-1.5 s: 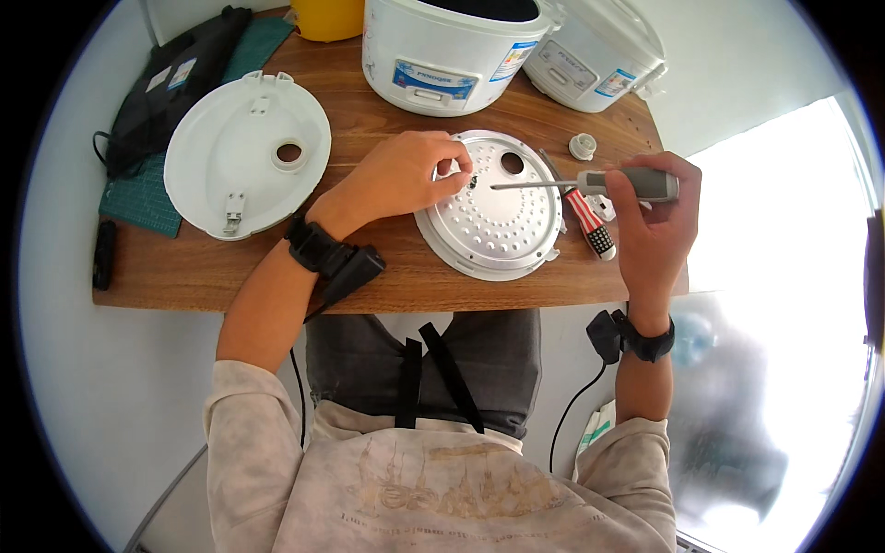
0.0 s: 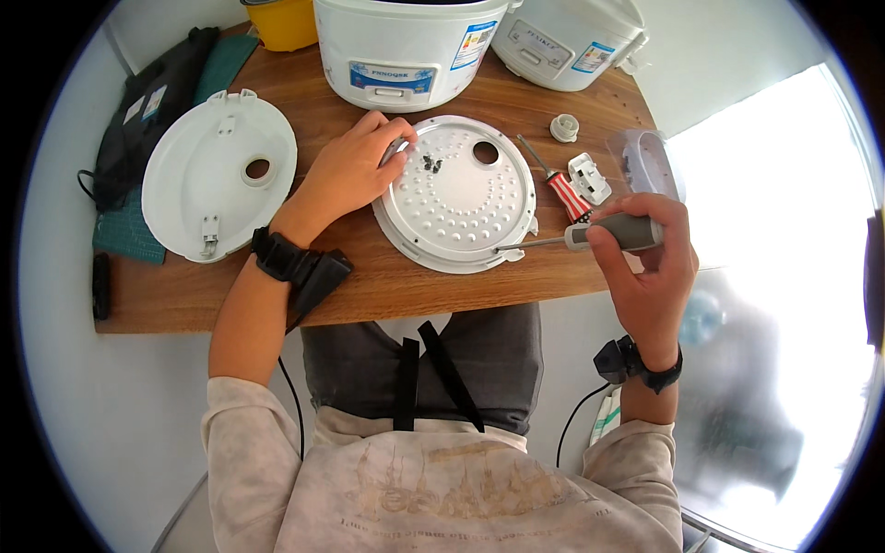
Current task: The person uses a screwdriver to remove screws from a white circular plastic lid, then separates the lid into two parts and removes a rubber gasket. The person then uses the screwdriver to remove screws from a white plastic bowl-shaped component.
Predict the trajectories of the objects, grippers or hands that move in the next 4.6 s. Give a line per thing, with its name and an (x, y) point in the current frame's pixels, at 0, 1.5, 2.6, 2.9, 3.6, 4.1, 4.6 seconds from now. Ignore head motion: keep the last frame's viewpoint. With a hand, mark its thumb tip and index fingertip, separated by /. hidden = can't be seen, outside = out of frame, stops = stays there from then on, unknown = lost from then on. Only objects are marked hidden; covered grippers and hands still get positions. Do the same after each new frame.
gray-handled screwdriver: (586, 238) (583, 236) (561, 221) (545, 236) (551, 228) (543, 238) (554, 226)
right hand: (589, 229)/(620, 206) (585, 195)/(630, 210) (576, 207)/(594, 183) (544, 228)/(569, 196) (558, 214)/(582, 193) (538, 243)/(558, 207) (564, 206)/(589, 183)

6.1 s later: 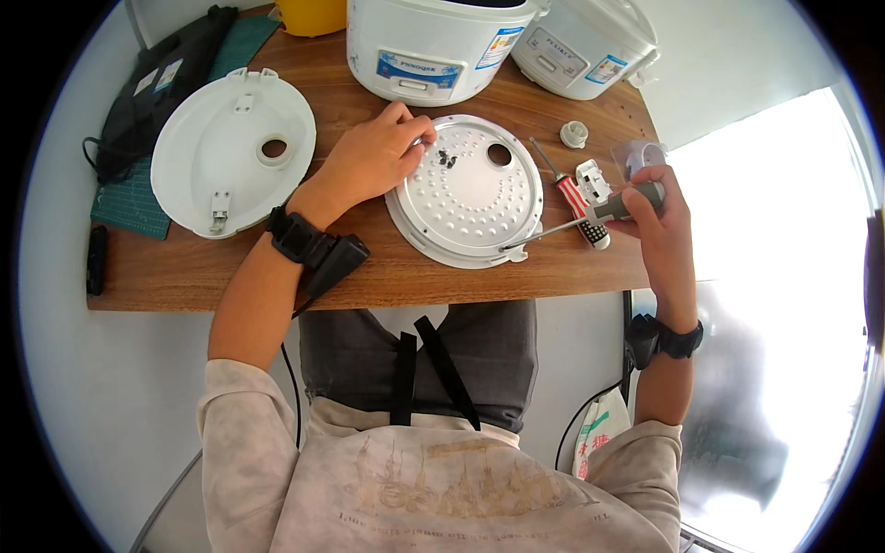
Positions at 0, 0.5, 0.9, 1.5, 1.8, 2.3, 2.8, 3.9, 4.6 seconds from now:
gray-handled screwdriver: (595, 216) (586, 231) (585, 237) (583, 237) (581, 244) (563, 269) (564, 238) (561, 224) (567, 226)
right hand: (626, 189)/(631, 181) (602, 231)/(629, 202) (598, 242)/(626, 209) (595, 247)/(623, 213) (588, 264)/(618, 226) (563, 301)/(590, 276) (571, 237)/(601, 216) (558, 231)/(586, 189) (574, 223)/(597, 187)

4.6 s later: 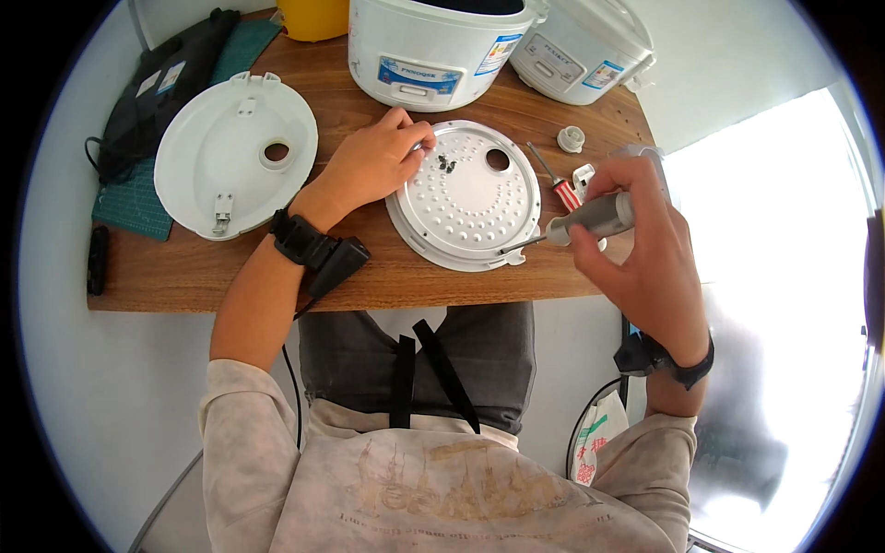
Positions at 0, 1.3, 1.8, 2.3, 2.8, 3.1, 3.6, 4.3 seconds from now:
gray-handled screwdriver: (566, 229) (602, 219) (564, 217) (572, 218) (565, 225) (562, 221) stops
left hand: (419, 155)/(423, 148) (439, 157)/(442, 146) (491, 256)/(485, 248) (450, 192)/(445, 186) (402, 178)/(382, 156) (404, 181)/(386, 161) (404, 183)/(394, 157) (397, 172)/(391, 158)
right hand: (572, 227)/(594, 192) (621, 233)/(635, 237) (581, 223)/(585, 231) (569, 231)/(583, 241) (559, 241)/(575, 245) (552, 245)/(565, 233) (525, 242)/(536, 212) (523, 239)/(541, 214)

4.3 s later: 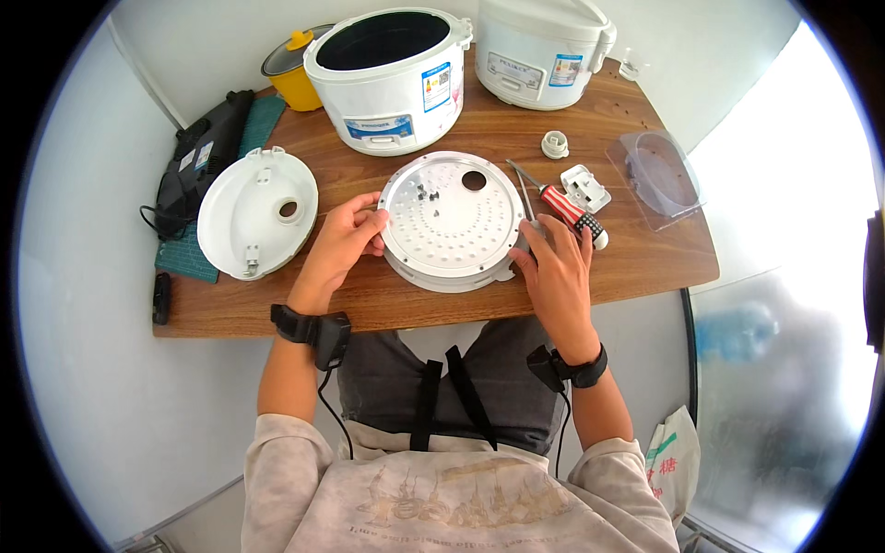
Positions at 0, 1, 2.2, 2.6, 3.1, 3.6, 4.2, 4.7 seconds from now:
round dimpled metal plate: (451, 214) (317, 325) (207, 294) (206, 292) stops
translucent rubber gasket: hidden hidden hidden hidden hidden hidden (465, 263) (457, 239)
left hand: (386, 211)/(388, 200) (254, 348)/(259, 327) (193, 339)/(192, 333) (196, 332)/(196, 336) (195, 347)/(200, 350) (430, 266)/(435, 253) (454, 273)/(450, 265) (422, 249)/(425, 224)
right hand: (515, 254)/(528, 226) (414, 348)/(391, 308) (476, 299)/(463, 272) (539, 278)/(546, 248) (551, 267)/(557, 237) (486, 271)/(480, 262) (480, 252)/(482, 255) (481, 227)/(487, 229)

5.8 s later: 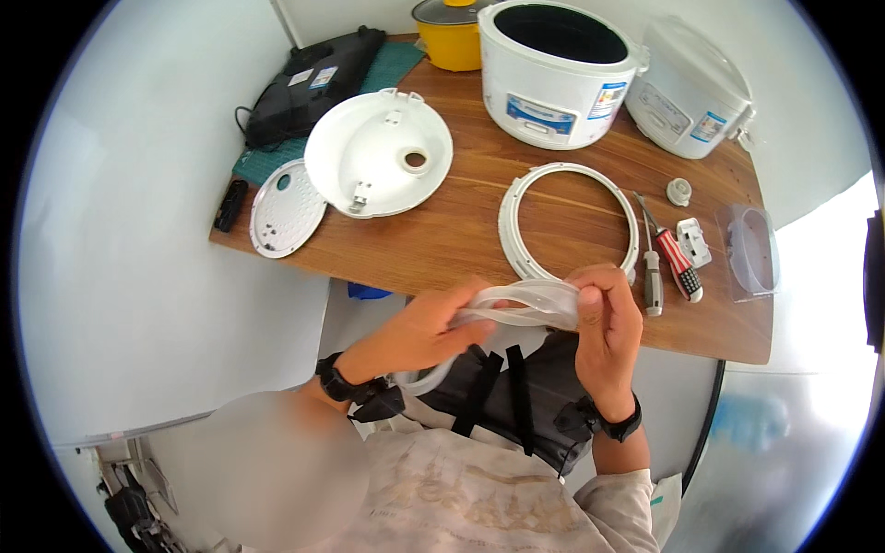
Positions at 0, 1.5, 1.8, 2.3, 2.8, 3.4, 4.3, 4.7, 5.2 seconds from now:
white plastic lid ring: (568, 228) (567, 233) (566, 233) (459, 246) (287, 241) (288, 199) (295, 193) stops
translucent rubber gasket: (498, 311) (273, 212) (285, 203) stops
white bowl-shaped plastic cover: (379, 153) (379, 153) (379, 153) (379, 153) (379, 153) (379, 153) (393, 144) (395, 163) (543, 237)
left hand: (488, 333)/(495, 296) (261, 188)/(247, 181) (308, 217)/(303, 201) (391, 303)/(390, 268) (247, 302)/(265, 286) (259, 241)/(275, 247) (315, 152)/(310, 151) (342, 187)/(337, 165) (475, 233)/(467, 198)
right hand: (577, 290)/(576, 283) (582, 305)/(586, 284) (577, 302)/(579, 286) (501, 346)/(489, 325) (348, 293)/(328, 284) (330, 226)/(313, 220) (467, 128)/(490, 115) (475, 168)/(473, 153) (628, 263)/(627, 228)

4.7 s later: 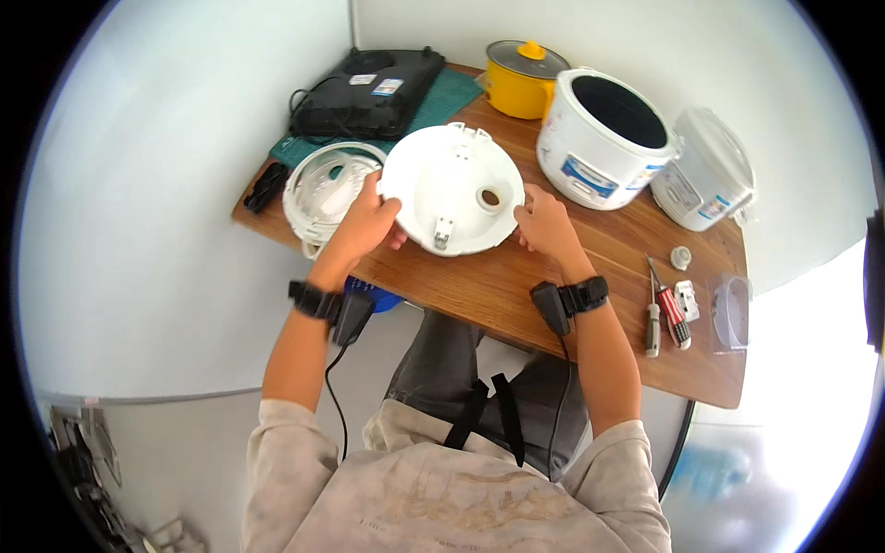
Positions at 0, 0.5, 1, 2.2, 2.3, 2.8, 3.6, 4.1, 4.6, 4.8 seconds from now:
gray-handled screwdriver: (653, 311) (653, 311) (653, 311) (693, 337) (695, 348) (643, 351) (647, 349) (643, 340) (647, 337) (648, 332)
white bowl-shaped plastic cover: (451, 189) (572, 281) (583, 289) (579, 300) (584, 304) (585, 318) (597, 307) (594, 300) stops
left hand: (398, 199)/(391, 176) (520, 268)/(511, 235) (553, 232)/(538, 228) (575, 240)/(582, 232) (581, 243)/(587, 238) (601, 255)/(606, 259) (603, 254)/(613, 249) (601, 248)/(615, 243) (598, 246)/(611, 248) (597, 246)/(610, 249)
right hand: (520, 210)/(516, 196) (635, 311)/(637, 282) (640, 316)/(649, 298) (684, 360)/(691, 348) (686, 365)/(691, 352) (644, 369)/(652, 355) (645, 374)/(663, 345) (639, 365)/(657, 335) (645, 363)/(655, 330) (653, 360)/(654, 327)

